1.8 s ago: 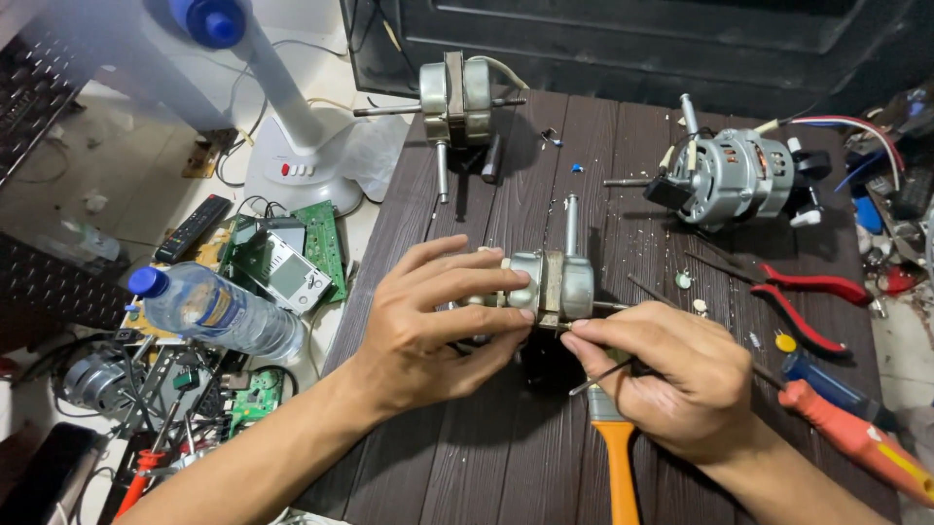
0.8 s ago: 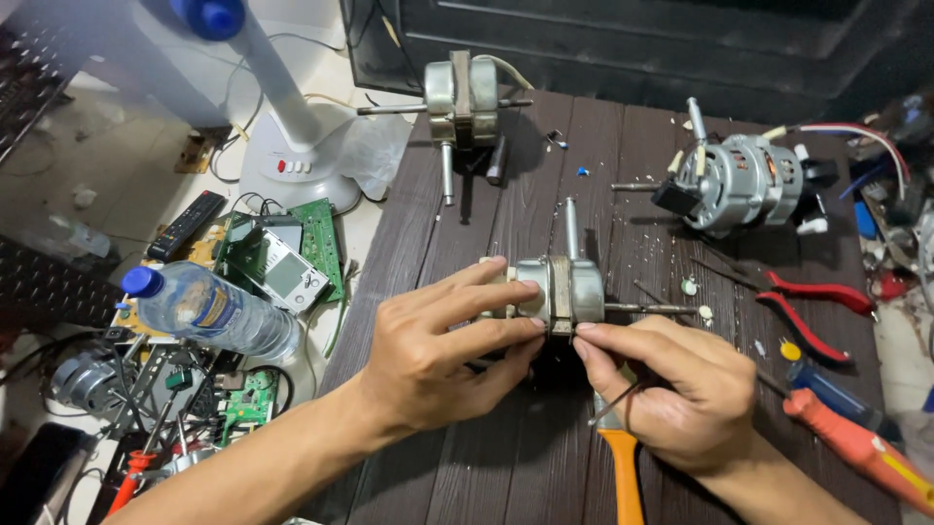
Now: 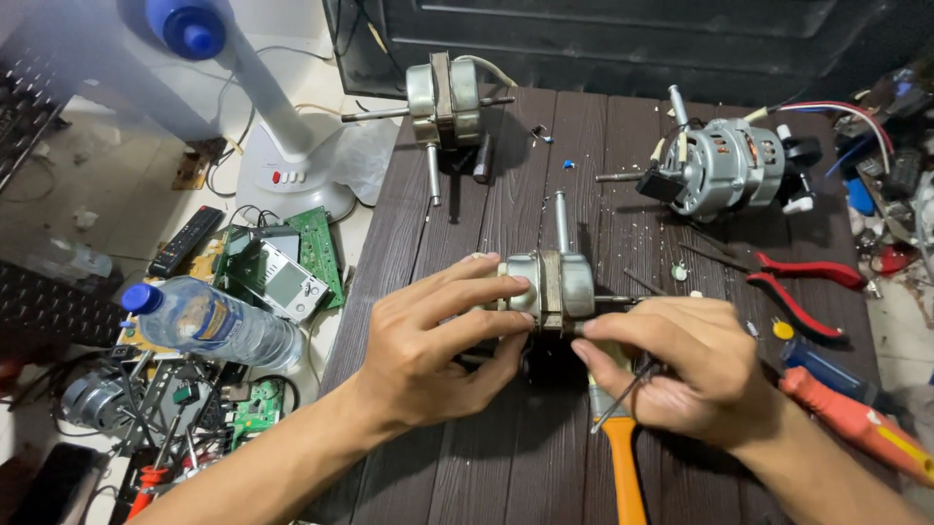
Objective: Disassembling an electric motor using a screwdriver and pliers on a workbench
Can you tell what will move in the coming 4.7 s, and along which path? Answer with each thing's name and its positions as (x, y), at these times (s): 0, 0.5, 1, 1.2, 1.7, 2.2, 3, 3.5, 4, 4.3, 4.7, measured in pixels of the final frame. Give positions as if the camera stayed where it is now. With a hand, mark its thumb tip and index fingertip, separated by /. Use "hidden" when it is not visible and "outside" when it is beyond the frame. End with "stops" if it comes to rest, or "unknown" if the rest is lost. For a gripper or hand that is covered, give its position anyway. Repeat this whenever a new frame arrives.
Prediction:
small screwdriver with translucent red handle: (642, 378) (639, 320) (624, 325) (623, 325) (622, 326) (623, 330) (674, 336) (678, 319) (680, 333) (681, 338) (681, 329)
right hand: (587, 344)/(598, 330) (667, 320)/(660, 317) (652, 324)/(646, 319) (651, 325)/(646, 320) (645, 333)/(640, 322) (650, 337)/(645, 325) (670, 360)/(669, 313) (709, 350)/(704, 301) (719, 349)/(699, 309) (723, 315)/(698, 331) (698, 351)/(694, 321)

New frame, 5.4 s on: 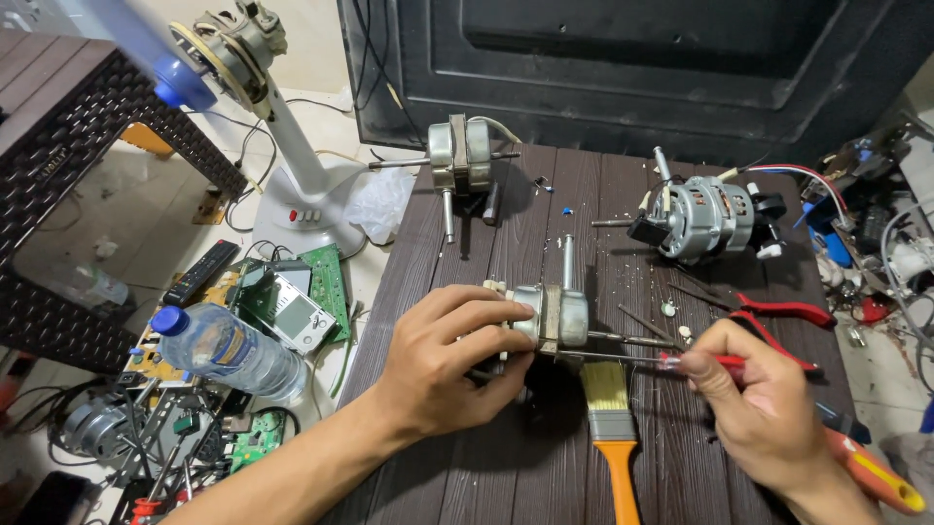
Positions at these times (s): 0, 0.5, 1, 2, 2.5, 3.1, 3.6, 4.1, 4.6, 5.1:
small screwdriver with translucent red handle: (664, 362) (661, 370) (663, 367) (664, 370) (662, 374) (629, 372) (619, 366) (606, 368) (608, 364) (588, 367)
left hand: (520, 351)/(523, 341) (520, 349)/(524, 342) (523, 351)/(524, 345) (524, 353)/(527, 348) (522, 351)/(525, 348) (544, 370)/(560, 303) (543, 369)/(559, 301) (530, 363)/(564, 307) (544, 370)/(568, 309) (534, 371)/(564, 317)
right hand: (687, 362)/(687, 381) (681, 373)/(662, 371) (695, 386)/(684, 357) (667, 384)/(670, 359) (664, 391)/(657, 363) (653, 379)/(640, 357) (646, 379)/(638, 366) (632, 372)/(664, 392) (624, 365)/(650, 371) (612, 370)/(650, 390)

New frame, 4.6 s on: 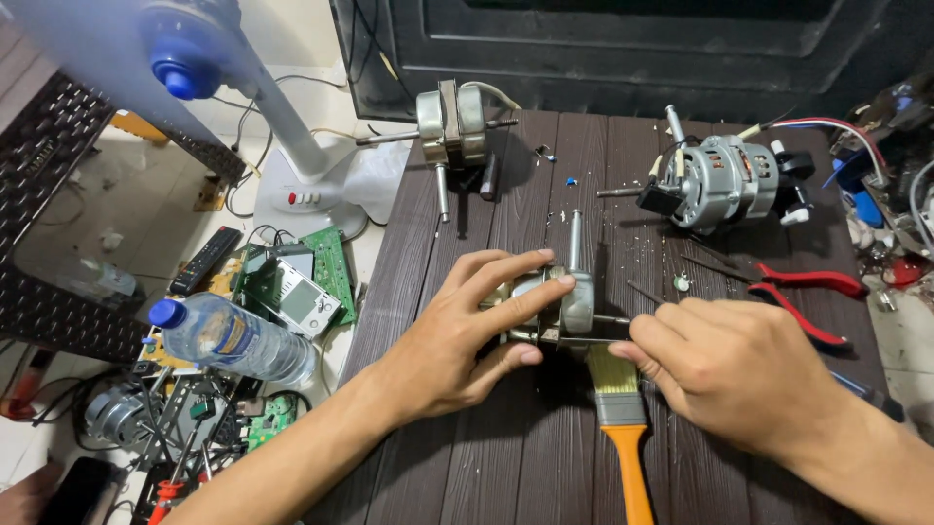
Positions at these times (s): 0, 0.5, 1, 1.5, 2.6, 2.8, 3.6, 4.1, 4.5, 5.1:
small screwdriver with translucent red handle: (613, 341) (592, 345) (592, 343) (585, 342) (653, 303) (649, 307) (663, 316) (686, 323) (665, 324) (723, 294)
left hand: (542, 351)/(567, 286) (533, 352)/(564, 295) (537, 348)/(567, 292) (536, 348)/(567, 293) (561, 386)/(546, 262) (557, 375)/(550, 263) (535, 330)/(513, 261) (525, 326)/(511, 212) (546, 371)/(550, 256) (529, 339)/(548, 281)
right hand: (630, 343)/(658, 348) (617, 348)/(658, 368) (613, 338)/(652, 350) (613, 346)/(648, 366) (629, 305)/(624, 290) (623, 313)/(627, 307) (626, 329)/(614, 338) (627, 324)/(626, 319) (619, 322)/(617, 315) (679, 272)/(669, 279)

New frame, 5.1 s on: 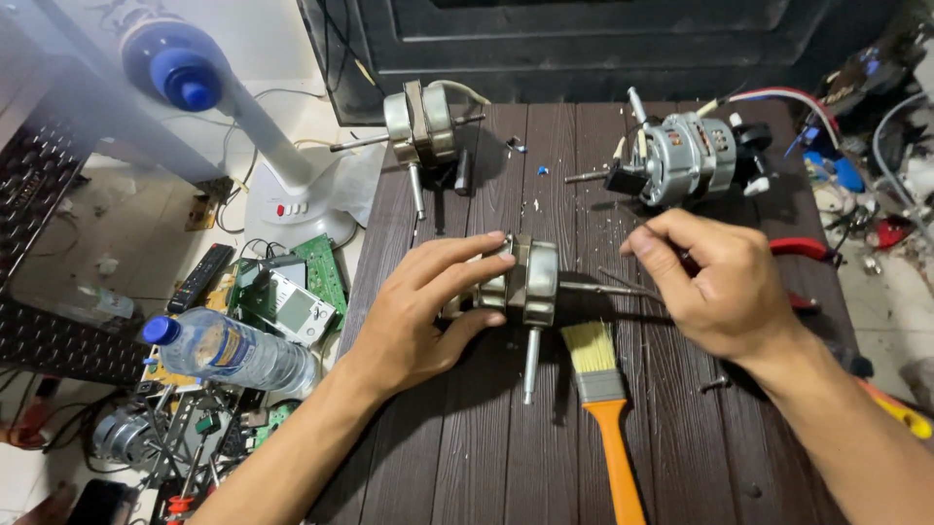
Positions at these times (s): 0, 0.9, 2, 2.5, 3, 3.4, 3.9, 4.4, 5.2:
silver fan motor with cream plastic gearbox: (514, 280) (516, 284) (526, 305) (526, 305) (526, 305) (526, 305) (526, 305) (510, 279) (531, 261)
small screwdriver with translucent red handle: (680, 260) hidden (650, 281) (667, 286) (656, 294) (656, 292) (648, 311) (594, 335) (568, 346)
short dark metal bolt: (714, 385) (714, 385) (589, 238) (586, 255) (586, 274) (584, 282) (576, 285) (538, 305) hidden
left hand: (499, 320)/(509, 261) (498, 315)/(515, 249) (583, 248)/(579, 213) (562, 261)/(573, 243) (569, 278)/(573, 258) (563, 276)/(566, 267) (556, 282)/(547, 271) (457, 297)/(479, 283) (480, 304)/(491, 284)
right hand: (638, 242)/(630, 250) (757, 359)/(730, 343) (593, 258)/(608, 236) (595, 268)/(610, 239) (595, 274)/(602, 272) (585, 299)/(599, 266) (602, 293)/(601, 277) (562, 311)/(559, 303) (574, 306)/(541, 287)

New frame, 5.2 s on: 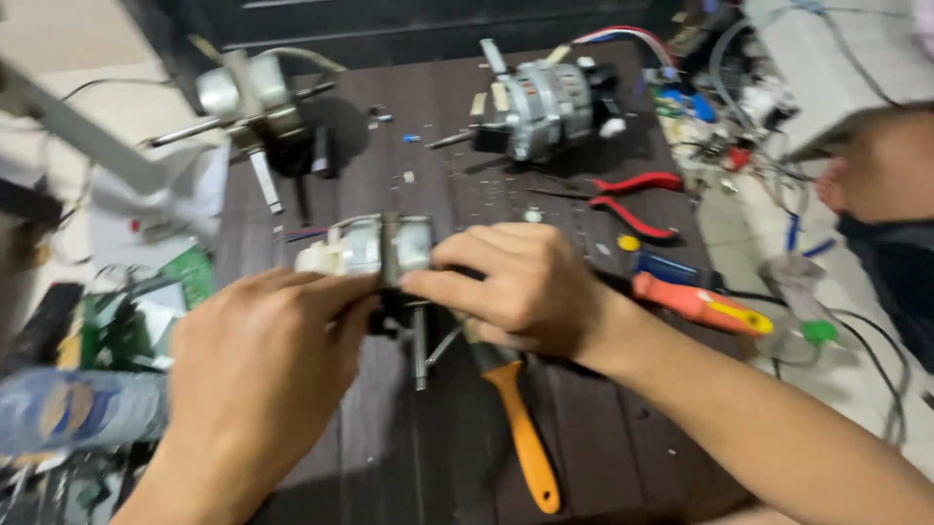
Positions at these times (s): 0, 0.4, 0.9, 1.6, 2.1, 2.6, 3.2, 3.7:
silver fan motor with cream plastic gearbox: (384, 255) (411, 252) (417, 249) (416, 250) (412, 249) (415, 251) (412, 249) (408, 247)
small screwdriver with translucent red handle: (452, 337) (472, 324) (474, 324) (478, 321) (472, 324) stops
left hand: (353, 309)/(363, 283) (340, 276)/(350, 274) (348, 289)/(374, 276) (362, 298)/(376, 280) stops
right hand: (454, 292)/(412, 280) (440, 282)/(436, 278) stops

